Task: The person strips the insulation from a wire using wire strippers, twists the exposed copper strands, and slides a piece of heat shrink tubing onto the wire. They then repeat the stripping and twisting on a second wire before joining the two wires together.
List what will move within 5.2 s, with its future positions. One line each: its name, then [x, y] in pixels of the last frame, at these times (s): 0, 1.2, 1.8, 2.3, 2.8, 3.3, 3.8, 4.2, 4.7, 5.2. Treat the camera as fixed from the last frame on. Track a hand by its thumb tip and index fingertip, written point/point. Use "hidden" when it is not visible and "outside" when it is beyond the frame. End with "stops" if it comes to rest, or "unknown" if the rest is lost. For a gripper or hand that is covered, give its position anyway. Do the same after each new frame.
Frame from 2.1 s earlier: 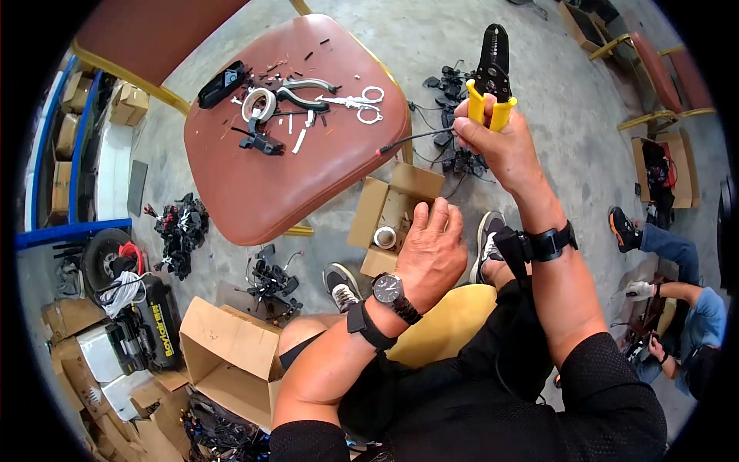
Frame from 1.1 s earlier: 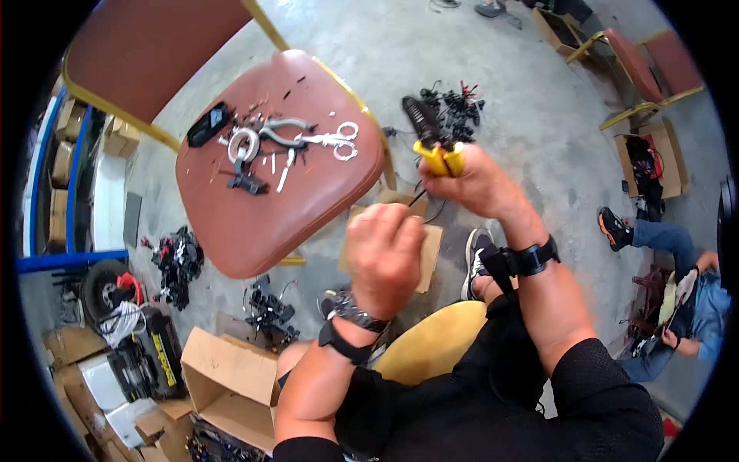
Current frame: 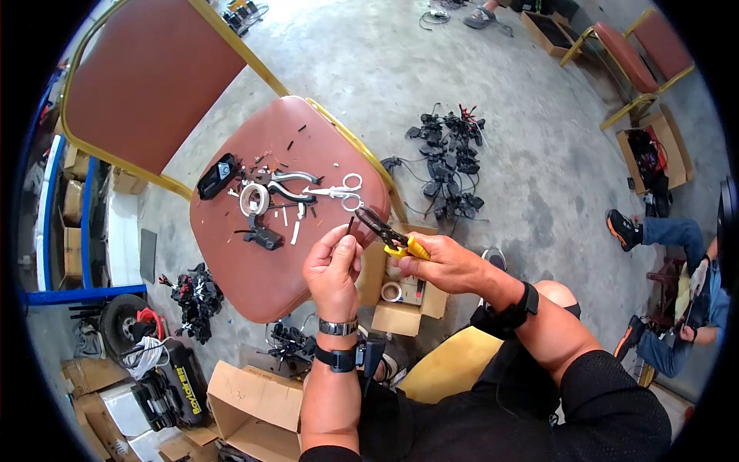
short black cable: [348, 234] [358, 249] [361, 250] [363, 249] [362, 248] [363, 249] [364, 249] [363, 249] [358, 268] [370, 271]
left hand: [347, 239]/[347, 226] [355, 247]/[357, 233] [358, 241]/[361, 236] [359, 240]/[363, 238] [361, 241]/[363, 233] [359, 241]/[362, 236] [360, 240]/[361, 240] [355, 238]/[365, 244] [361, 244]/[371, 250] [369, 258]/[378, 266]
right hand: [400, 265]/[397, 253] [418, 234]/[399, 202] [416, 237]/[397, 205] [415, 241]/[397, 212] [412, 244]/[400, 213] [415, 240]/[400, 214] [416, 238]/[402, 215] [414, 239]/[405, 223] [400, 263]/[394, 243] [406, 255]/[399, 241]

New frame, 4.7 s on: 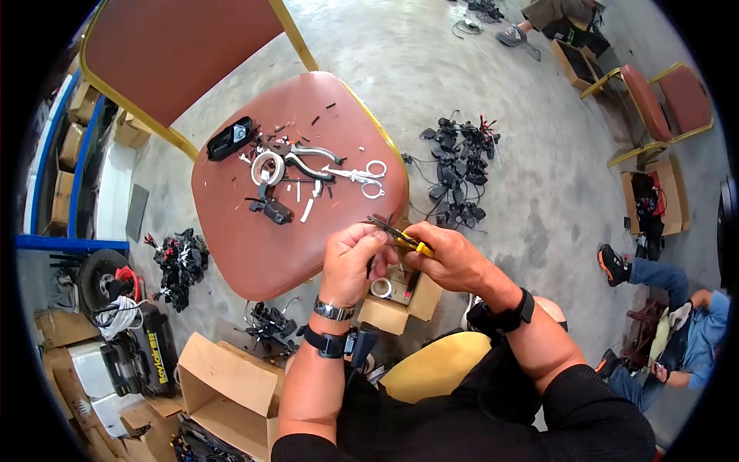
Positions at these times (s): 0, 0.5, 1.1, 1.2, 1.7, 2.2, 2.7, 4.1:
yellow-handled wire strippers: [403, 238] [408, 246] [409, 255] [407, 255] [409, 251] [407, 246] [414, 255] [447, 248]
short black cable: [372, 256] [384, 262] [385, 262] [383, 262] [378, 262] [384, 257] [386, 258] [409, 245]
left hand: [379, 233]/[387, 241] [385, 248]/[393, 258] [384, 263]/[391, 268] [380, 262]/[386, 269] [387, 253]/[384, 260] [388, 248]/[395, 252] [406, 261]/[400, 260] [398, 258]/[395, 251]
right hand: [412, 259]/[409, 238] [419, 252]/[416, 236] [426, 261]/[424, 251] [425, 264]/[424, 252] [426, 257]/[427, 251] [426, 251]/[424, 237] [411, 270]/[406, 252] [426, 257]/[421, 236]

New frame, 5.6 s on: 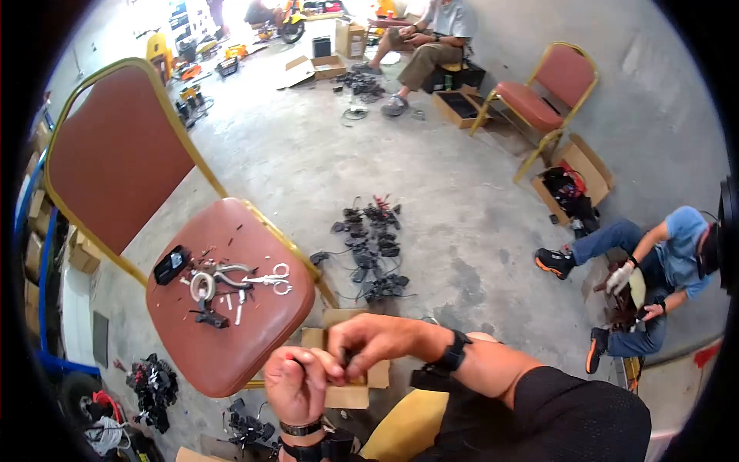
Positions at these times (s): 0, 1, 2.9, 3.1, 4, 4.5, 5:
yellow-handled wire strippers: [348, 360] [388, 403] [370, 367] [383, 376] [328, 336] [300, 337] [271, 342]
short black cable: [312, 368] hidden hidden hidden hidden hidden [280, 366]
left hand: [283, 365]/[310, 358] [358, 414]/[371, 418] [359, 430]/[363, 434] [363, 436]/[363, 435] [351, 346]/[331, 331] [321, 351]/[308, 335] [284, 351]/[282, 332]
right hand: [352, 377]/[340, 367] [378, 416]/[387, 419] [380, 426]/[386, 421] [405, 419]/[407, 413] [310, 292]/[305, 296] [280, 314]/[283, 315] [254, 291]/[248, 276]

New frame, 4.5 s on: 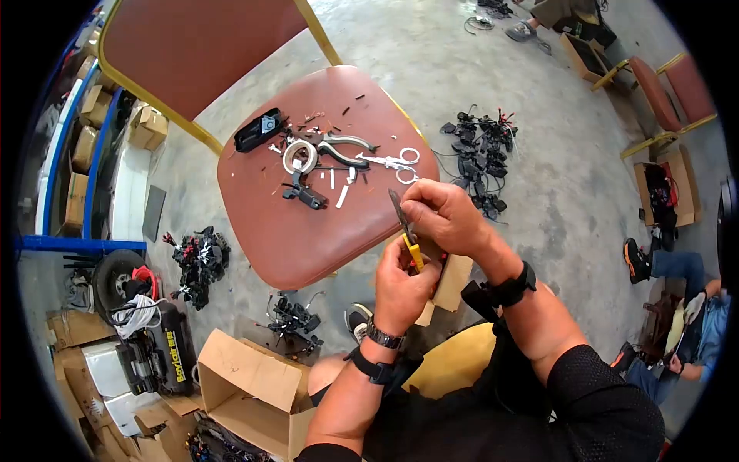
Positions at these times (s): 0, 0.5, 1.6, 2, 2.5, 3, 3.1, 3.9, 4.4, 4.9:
yellow-handled wire strippers: [410, 239] [374, 238] [483, 181] [455, 194] [463, 195] [426, 190] [413, 193] [368, 187] stops
short black cable: hidden [382, 271] [443, 239] [427, 241] [444, 236] [417, 233] [401, 234] [423, 232] [477, 244] [466, 248]
left hand: [435, 264]/[424, 240] [394, 254]/[393, 230] [400, 212]/[436, 203] [383, 211]/[421, 203] [421, 232]/[419, 220] [420, 237]/[423, 232] [406, 236]/[409, 229] [424, 232]/[426, 226] [474, 244]/[476, 239] [462, 240]/[463, 233]
right hand: [406, 208]/[407, 210] [380, 173]/[375, 154] [487, 219]/[486, 204] [458, 230]/[453, 215] [476, 221]/[478, 207] [442, 221]/[438, 195] [429, 219]/[424, 192] [436, 220]/[428, 199] [488, 229]/[480, 212] [475, 229]/[465, 209]

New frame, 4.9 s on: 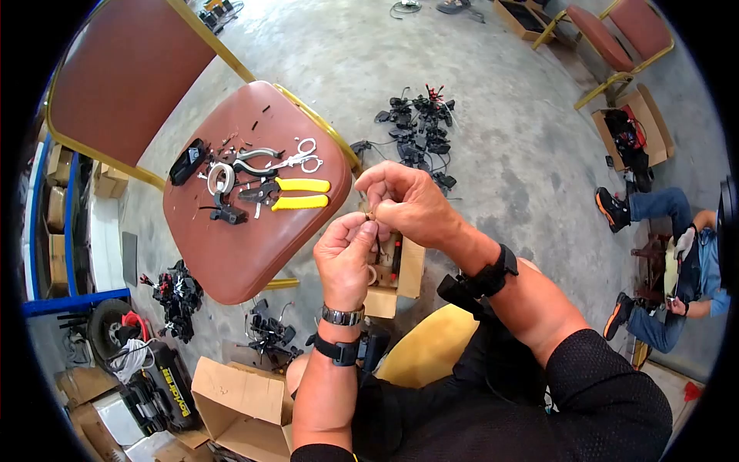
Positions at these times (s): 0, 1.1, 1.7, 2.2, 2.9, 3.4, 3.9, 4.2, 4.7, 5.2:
yellow-handled wire strippers: [277, 193] [277, 193] [277, 193] [277, 193] [273, 193] [301, 159] [379, 211] [393, 217] [367, 234] [362, 232]
short black cable: [373, 231] [354, 224] [356, 227] [337, 230] [283, 253] [278, 228] [337, 222] [357, 229] [328, 235] [321, 238]
left hand: [369, 224]/[370, 216] [352, 221]/[351, 213] [352, 225]/[351, 218] [341, 220]/[343, 212] [276, 239]/[277, 235] [273, 227]/[272, 220] [331, 220]/[331, 210] [353, 232]/[352, 223] [327, 240]/[324, 231] [328, 239]/[327, 231]
right hand: [377, 210]/[360, 192] [368, 214]/[350, 201] [363, 209]/[363, 211] [351, 223]/[333, 210] [307, 207]/[286, 185] [316, 184]/[293, 167] [376, 230]/[366, 222] [397, 237]/[389, 219] [376, 252]/[366, 231] [369, 251]/[358, 224]

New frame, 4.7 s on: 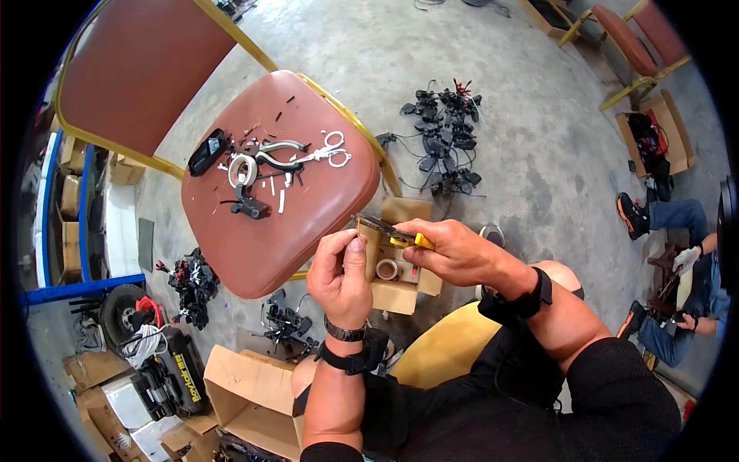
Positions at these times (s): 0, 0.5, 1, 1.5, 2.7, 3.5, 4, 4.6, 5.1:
short black cable: [357, 236] [349, 238] [353, 244] [356, 245] [352, 247] [349, 252] [353, 252] [363, 235] [361, 238]
left hand: [356, 242]/[353, 231] [356, 239]/[355, 230] [362, 240]/[359, 227] [362, 246]/[362, 237] [369, 244]/[370, 236] [368, 244]/[367, 237] [369, 242]/[372, 238] [367, 237]/[367, 229] [368, 236]/[369, 227]
right hand: [406, 255]/[395, 232] [398, 253]/[387, 225] [412, 232]/[391, 206] [412, 230]/[389, 205] [411, 230]/[389, 208] [412, 233]/[389, 215] [415, 236]/[393, 218] [403, 241]/[390, 222] [403, 244]/[388, 223]

